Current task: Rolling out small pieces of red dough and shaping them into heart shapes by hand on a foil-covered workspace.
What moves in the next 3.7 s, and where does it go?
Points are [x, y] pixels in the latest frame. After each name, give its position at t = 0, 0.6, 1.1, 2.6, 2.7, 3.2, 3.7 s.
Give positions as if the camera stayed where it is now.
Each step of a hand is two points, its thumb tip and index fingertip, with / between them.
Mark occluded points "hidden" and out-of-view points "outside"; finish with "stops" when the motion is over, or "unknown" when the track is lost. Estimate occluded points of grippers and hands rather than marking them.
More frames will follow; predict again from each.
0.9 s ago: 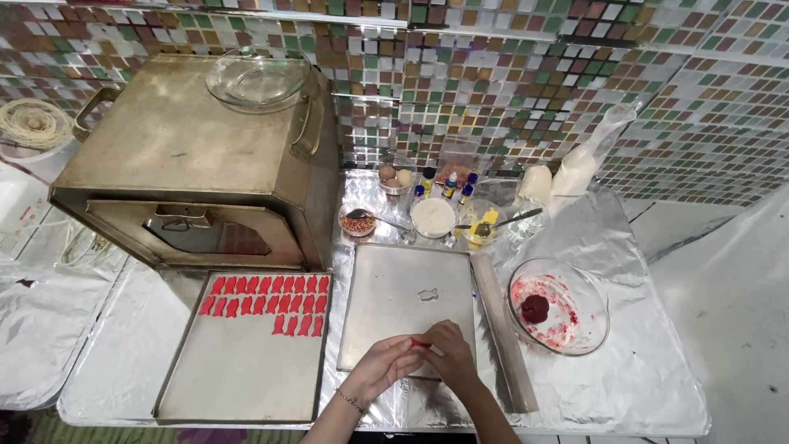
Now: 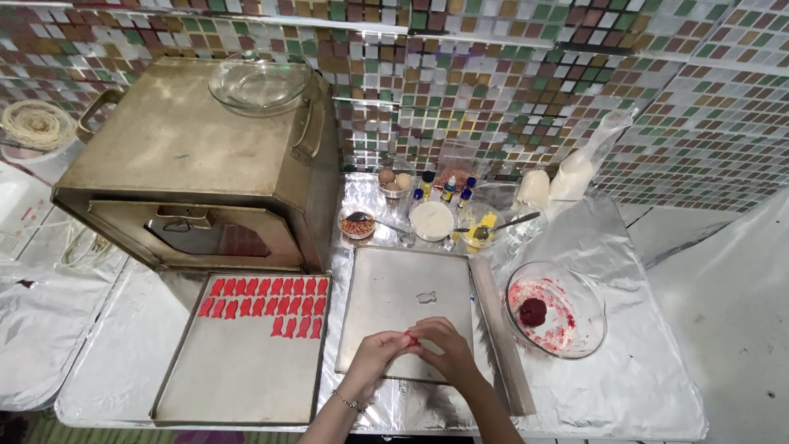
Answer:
small piece of red dough: [412, 339] [414, 338] [411, 331] [414, 314] [416, 316] [402, 313] [402, 321]
left hand: [407, 337]/[413, 339] [408, 335]/[418, 334] [413, 340]/[416, 331] [404, 310]/[407, 315] [406, 311]/[408, 317] [405, 319]/[400, 312] [404, 328]/[402, 314]
right hand: [413, 352]/[415, 331] [408, 349]/[415, 313] [412, 342]/[413, 323] [415, 327]/[413, 306] [417, 326]/[414, 310] [445, 301]/[443, 291] [433, 304]/[432, 291]

